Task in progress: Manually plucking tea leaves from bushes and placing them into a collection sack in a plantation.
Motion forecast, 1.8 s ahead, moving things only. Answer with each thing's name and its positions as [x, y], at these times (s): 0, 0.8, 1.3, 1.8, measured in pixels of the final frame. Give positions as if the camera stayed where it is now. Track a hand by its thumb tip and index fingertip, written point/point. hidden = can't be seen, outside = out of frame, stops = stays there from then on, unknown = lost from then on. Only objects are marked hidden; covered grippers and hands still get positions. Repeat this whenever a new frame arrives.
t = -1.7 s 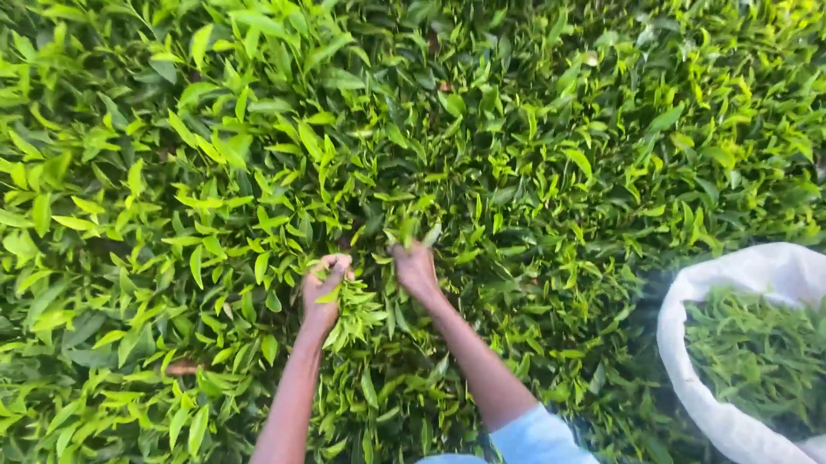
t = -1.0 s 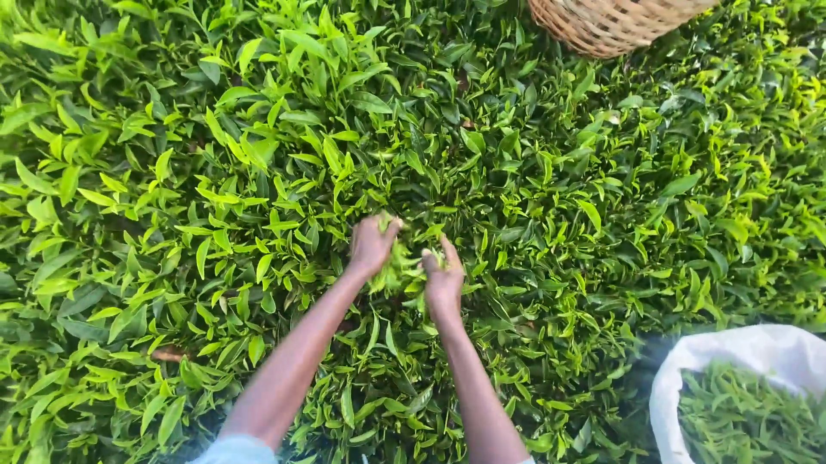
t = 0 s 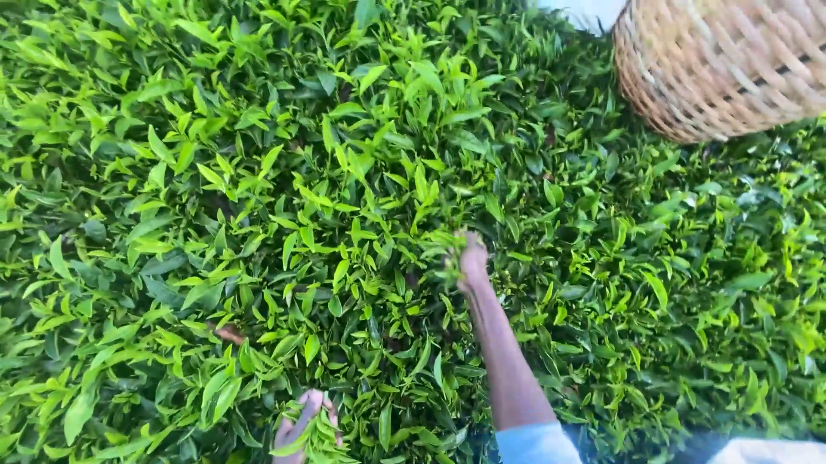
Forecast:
bunch of plucked tea leaves: [447, 258] [412, 274] [421, 254] [428, 289]
left hand: [315, 399]/[330, 408] [312, 397]/[321, 401] [300, 409]/[314, 417] [301, 408]/[319, 422]
right hand: [450, 225]/[447, 221] [420, 232]/[420, 251] [434, 231]/[437, 222] [451, 248]/[453, 260]

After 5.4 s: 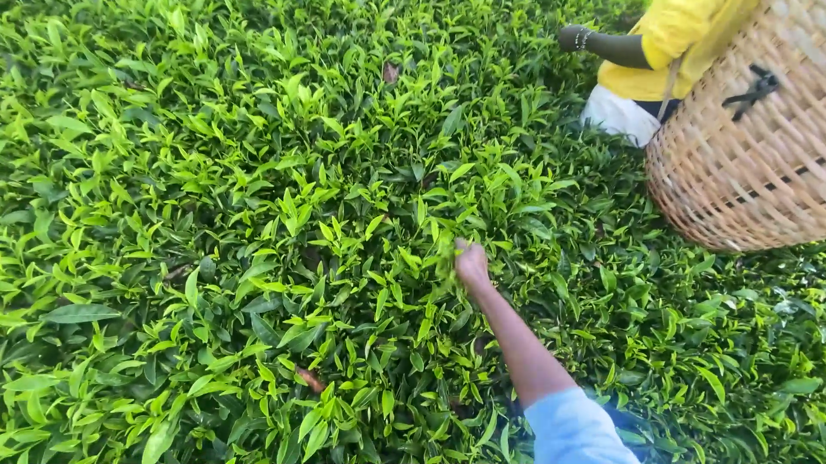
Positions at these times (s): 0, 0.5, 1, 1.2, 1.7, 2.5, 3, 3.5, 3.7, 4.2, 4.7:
bunch of plucked tea leaves: hidden hidden [336, 410] [390, 282] [385, 245] [356, 262] [375, 311] [393, 352] [391, 340] [402, 383] [377, 322]
bunch of plucked tea leaves: [445, 258] [452, 263] [458, 236] [484, 296] [512, 411] outside outside outside outside outside outside
right hand: [441, 252]/[443, 260] [441, 254]/[442, 260] [464, 220]/[457, 226] [496, 260]/[481, 262] [524, 370]/[507, 375] [506, 435]/[493, 436] [503, 445]/[486, 448] [497, 462]/[481, 463] outside outside outside

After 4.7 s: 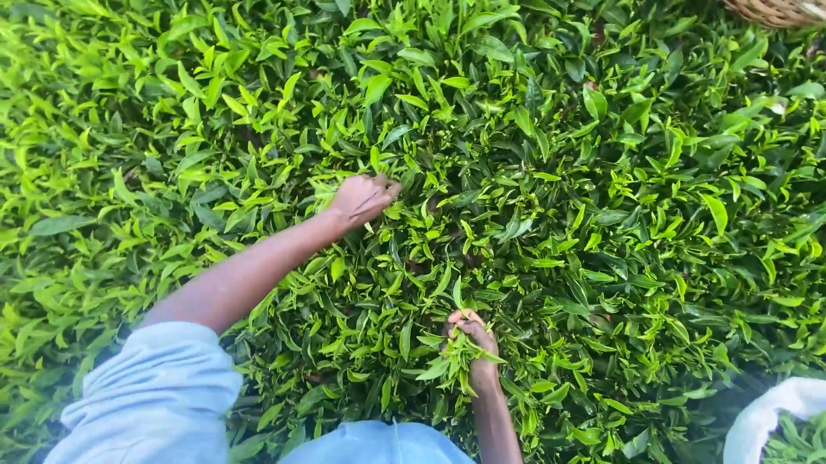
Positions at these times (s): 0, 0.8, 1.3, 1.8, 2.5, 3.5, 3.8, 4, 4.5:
bunch of plucked tea leaves: [330, 196] [375, 292] [412, 305] [418, 250] [427, 226] [428, 282] [408, 318] [368, 346] [353, 319]
bunch of plucked tea leaves: [456, 358] [466, 354] [460, 367] [467, 377] [495, 389] [485, 395] [487, 393] [482, 388] [444, 376]
left hand: [381, 192]/[389, 185] [382, 249]/[377, 250] [427, 265]/[435, 265] [437, 207]/[439, 219] [445, 182]/[451, 167] [447, 239]/[455, 226] [415, 258]/[419, 286] [348, 290]/[361, 305] [332, 272]/[348, 267]
right hand: [468, 326]/[455, 324] [472, 322]/[461, 321] [470, 329]/[459, 327] [486, 339]/[467, 337] [508, 357]/[495, 362] [492, 358]/[481, 355] [492, 358]/[480, 357] [482, 352]/[474, 350] [441, 339]/[432, 339]

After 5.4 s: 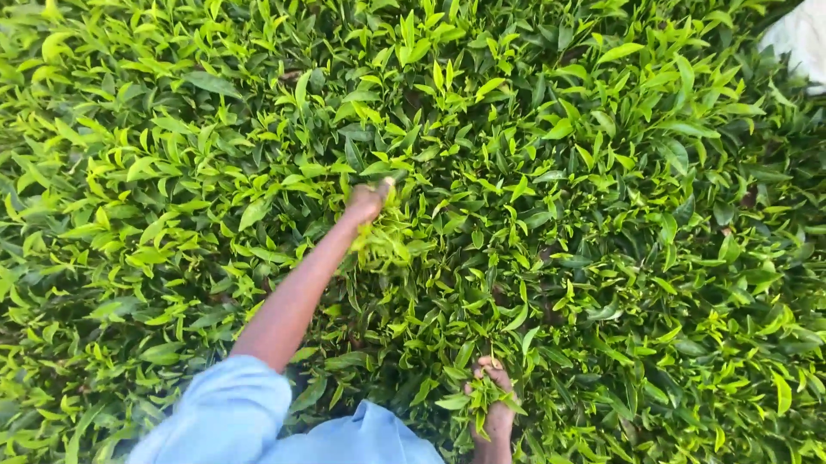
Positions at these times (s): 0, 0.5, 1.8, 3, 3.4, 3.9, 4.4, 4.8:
bunch of plucked tea leaves: [379, 240] [370, 197] [366, 171] [427, 130] [441, 127] [429, 142] [478, 188] [460, 224]
bunch of plucked tea leaves: [480, 398] [482, 400] hidden [475, 403] [472, 412] [454, 409] [456, 407] [486, 420]
left hand: [385, 188]/[388, 203] [380, 152]/[377, 175] [344, 117]/[357, 140] [429, 64]/[426, 97] [457, 67]/[446, 89] [472, 106]/[450, 115] [512, 172]/[500, 169] [508, 216]/[514, 212]

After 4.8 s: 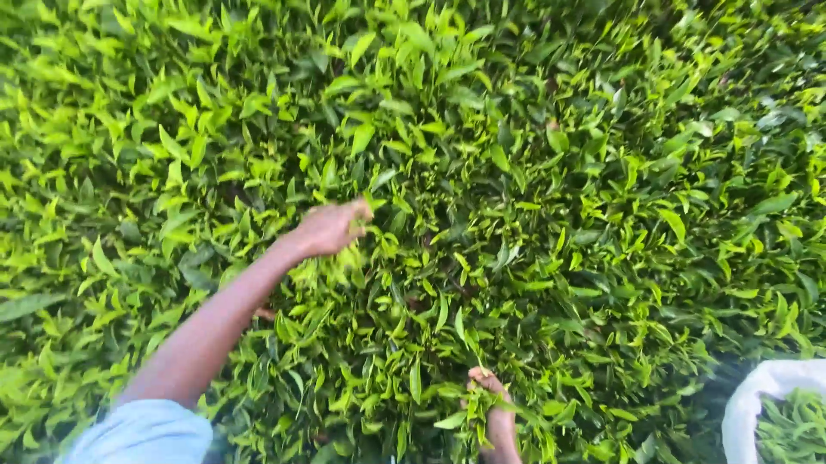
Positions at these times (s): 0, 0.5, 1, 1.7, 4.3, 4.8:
white collection sack: [778, 415] [778, 415] [778, 415] [778, 415] [484, 218] [482, 252]
bunch of plucked tea leaves: [330, 268] [334, 323] [497, 444] outside hidden hidden
bunch of plucked tea leaves: [475, 411] [478, 416] [506, 454] outside hidden hidden
left hand: [366, 234]/[371, 225] [384, 275]/[374, 293] [525, 416]/[519, 418] outside [400, 146]/[404, 134] [271, 438]/[289, 407]
right hand: [488, 380]/[469, 374] [493, 364]/[474, 361] [522, 404]/[514, 394] outside unknown

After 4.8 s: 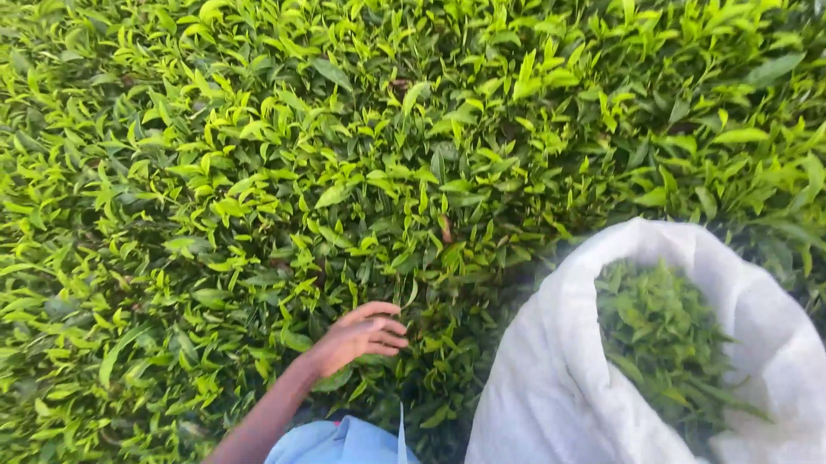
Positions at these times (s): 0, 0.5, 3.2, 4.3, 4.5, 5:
white collection sack: [664, 383] [641, 413] [566, 232] [566, 232] hidden hidden
left hand: [387, 318]/[404, 309] [428, 306]/[437, 302] [247, 264]/[257, 266] [208, 171]/[225, 175] [175, 178]/[191, 179] [165, 133]/[185, 149]

